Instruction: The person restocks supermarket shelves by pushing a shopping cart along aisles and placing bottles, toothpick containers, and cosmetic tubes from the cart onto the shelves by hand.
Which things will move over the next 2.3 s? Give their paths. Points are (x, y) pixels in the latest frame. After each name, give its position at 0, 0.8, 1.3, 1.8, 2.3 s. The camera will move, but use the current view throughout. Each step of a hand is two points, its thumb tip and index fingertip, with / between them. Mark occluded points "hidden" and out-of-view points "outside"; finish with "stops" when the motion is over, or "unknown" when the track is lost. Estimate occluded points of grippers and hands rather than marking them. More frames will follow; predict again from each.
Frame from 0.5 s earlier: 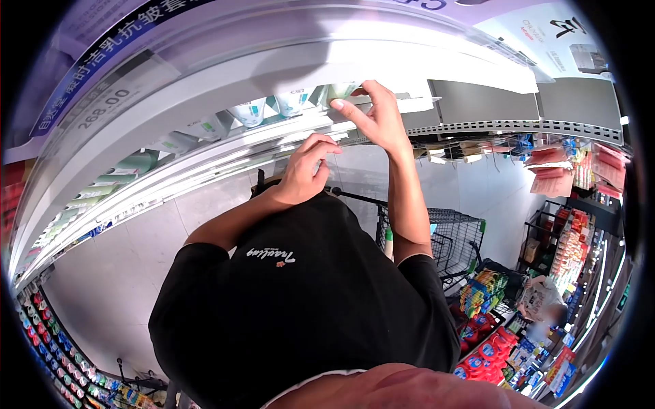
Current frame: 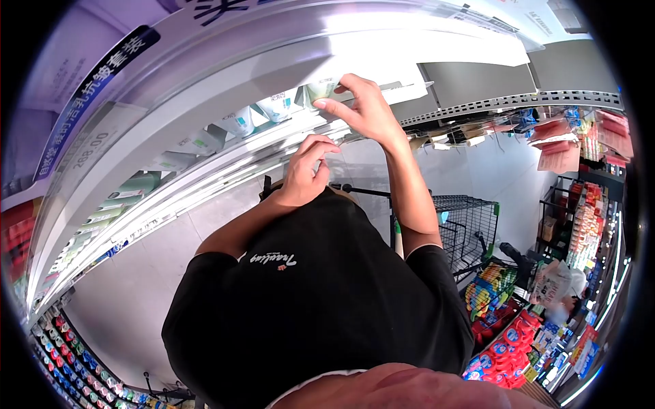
pale green cosmetic tube: (320, 90) (306, 78) stops
left hand: (321, 162)/(338, 150) (386, 176)/(405, 174) (431, 241)/(439, 243) (427, 229)/(431, 223) (441, 222)/(445, 216)
right hand: (315, 104)/(329, 90) (430, 191)/(436, 181) (436, 247)/(436, 247) (429, 227)/(434, 226) (436, 257)/(443, 258)

